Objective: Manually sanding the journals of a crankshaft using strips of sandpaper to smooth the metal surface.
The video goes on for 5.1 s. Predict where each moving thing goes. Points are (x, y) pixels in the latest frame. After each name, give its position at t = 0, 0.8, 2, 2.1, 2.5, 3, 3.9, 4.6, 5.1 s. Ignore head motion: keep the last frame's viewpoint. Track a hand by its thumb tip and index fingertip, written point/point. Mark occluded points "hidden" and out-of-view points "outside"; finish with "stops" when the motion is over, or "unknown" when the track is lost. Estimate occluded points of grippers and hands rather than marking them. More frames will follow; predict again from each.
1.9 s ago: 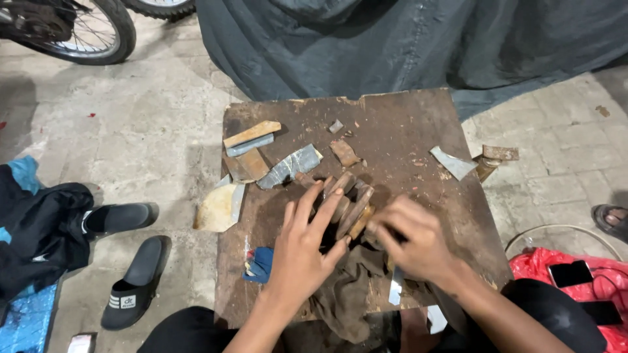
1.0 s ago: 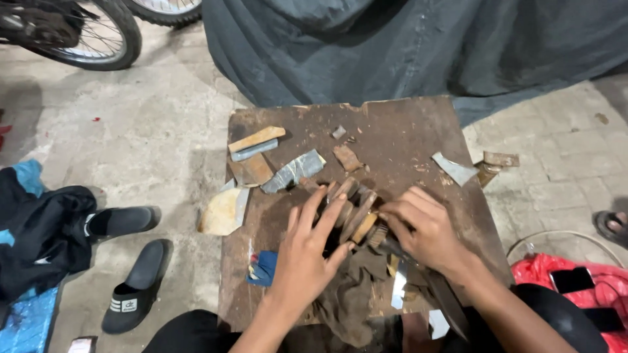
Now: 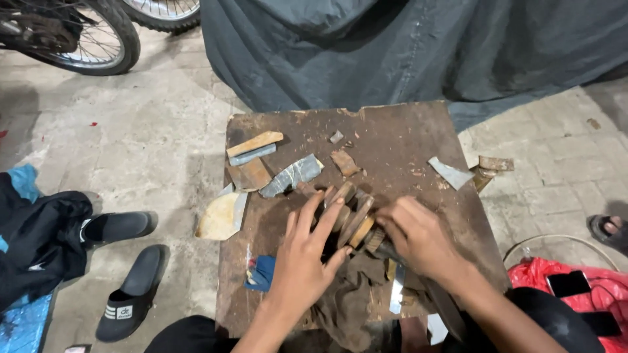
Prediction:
right hand: (380, 221)/(382, 218) (383, 222)/(378, 221) (384, 232)/(375, 230) (389, 219)/(376, 220) (385, 228)/(372, 227) (385, 222)/(373, 221) stops

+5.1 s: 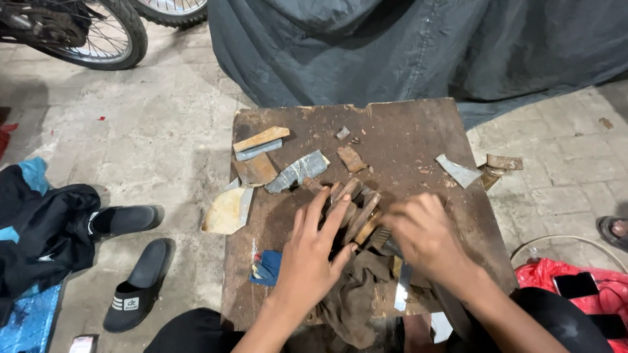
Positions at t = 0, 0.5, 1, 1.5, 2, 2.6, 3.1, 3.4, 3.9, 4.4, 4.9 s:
small brown sandpaper piece: (380, 218) hidden hidden hidden hidden hidden (375, 217) (376, 217) (374, 216) (367, 232) (376, 220)
right hand: (394, 218)/(377, 217) (392, 221)/(373, 222) (392, 218)/(373, 220) (387, 220)/(375, 217) (398, 215)/(379, 216) (389, 225)/(373, 226) (387, 229)/(379, 220) (386, 227)/(378, 218) (388, 230)/(378, 218) (387, 240)/(372, 233) (388, 227)/(371, 222)

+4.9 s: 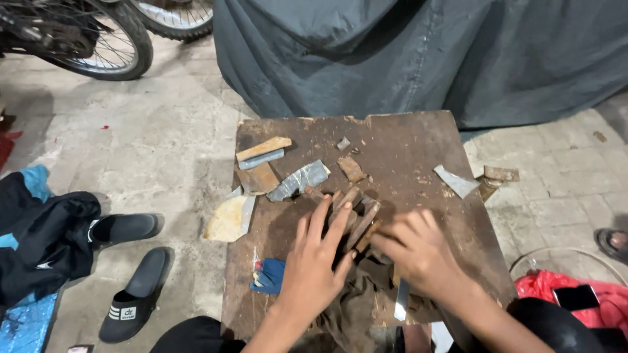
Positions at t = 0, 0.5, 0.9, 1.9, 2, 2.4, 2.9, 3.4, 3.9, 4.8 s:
small brown sandpaper piece: (376, 230) (385, 218) (391, 211) hidden hidden hidden hidden hidden (375, 229) (377, 222)
right hand: (387, 236)/(370, 232) (392, 228)/(373, 226) (405, 216)/(392, 211) (392, 231)/(374, 231) (397, 229)/(377, 230) (399, 225)/(374, 231) (382, 230)/(367, 233) (377, 238)/(368, 234) (387, 241)/(378, 235) (396, 228)/(377, 222)

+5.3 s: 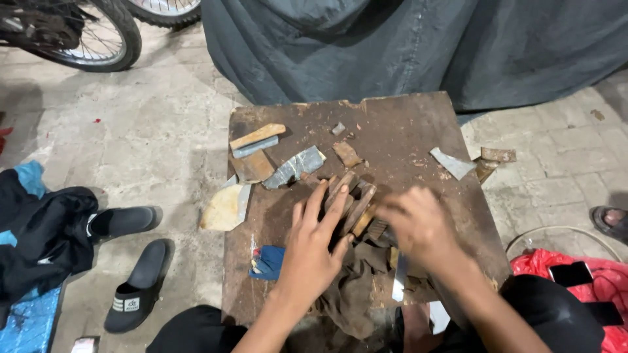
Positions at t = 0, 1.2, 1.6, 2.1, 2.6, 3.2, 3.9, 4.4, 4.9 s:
small brown sandpaper piece: hidden (376, 202) (414, 196) (397, 209) (392, 209) (374, 210) (376, 210) (385, 201) (396, 207)
dark brown rag: (350, 286) (350, 286) (350, 286) (348, 260) (344, 260) (344, 261) (358, 286) (358, 286) (343, 259)
left hand: (346, 238)/(347, 185) (347, 237)/(347, 188) (343, 234)/(337, 203) (372, 278)/(374, 261) (399, 297)/(388, 281) (392, 284)/(388, 282) (361, 241)/(359, 214) (366, 244)/(365, 215) (396, 292)/(384, 278)
right hand: (388, 206)/(372, 207) (392, 205)/(375, 203) (422, 205)/(416, 195) (405, 220)/(401, 208) (403, 220)/(400, 207) (392, 222)/(376, 211) (394, 209)/(376, 209) (401, 198)/(388, 198) (409, 214)/(401, 207)

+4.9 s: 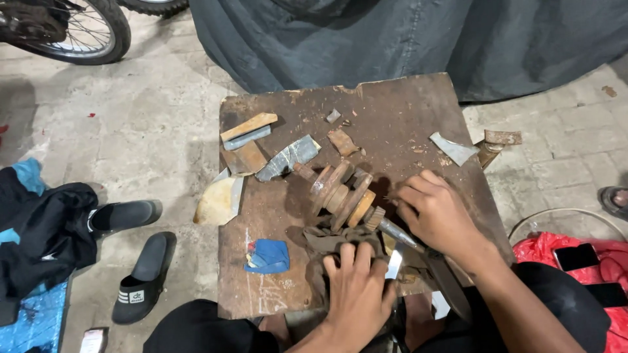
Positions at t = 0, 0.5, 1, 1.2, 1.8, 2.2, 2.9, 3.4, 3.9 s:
narrow silver-grey strip: (394, 264) (390, 262) (375, 261) (372, 244) (364, 209) (362, 203) (366, 203) (361, 208) (361, 206)
dark brown rag: (339, 253) (340, 250) (349, 279) (348, 272) (348, 280) stops
left hand: (393, 285)/(381, 270) (368, 275)/(364, 262) (366, 270)/(367, 263) (366, 248)/(366, 244) (350, 222)/(346, 193) (343, 222)/(345, 194) stops
right hand: (405, 205)/(397, 198) (404, 207)/(393, 199) (381, 257)/(379, 256) (385, 250)/(385, 252) (371, 229)/(379, 216) (371, 222)/(383, 219) (376, 216)/(384, 216) (371, 224)/(379, 223) (371, 222)/(379, 222)

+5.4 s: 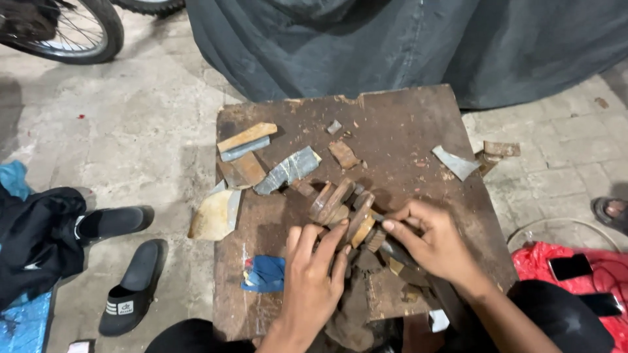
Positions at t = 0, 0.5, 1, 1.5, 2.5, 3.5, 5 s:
rusty crankshaft: (346, 212) (345, 214) (345, 213) (345, 211) (347, 212) (348, 215) (358, 229)
narrow silver-grey strip: (384, 219) (381, 222) (382, 232) (369, 241) (376, 234) (385, 220) (487, 219)
left hand: (344, 251)/(346, 223) (343, 253)/(344, 225) (342, 253)/(344, 225) (342, 253)/(346, 224) (344, 252)/(346, 223) (345, 253)/(347, 225) (357, 254)/(350, 224)
right hand: (388, 227)/(390, 229) (385, 231)/(388, 233) (381, 237)/(387, 243) (373, 250)/(379, 246) (379, 239)/(385, 244) (392, 228)/(395, 230) (477, 228)/(493, 216)

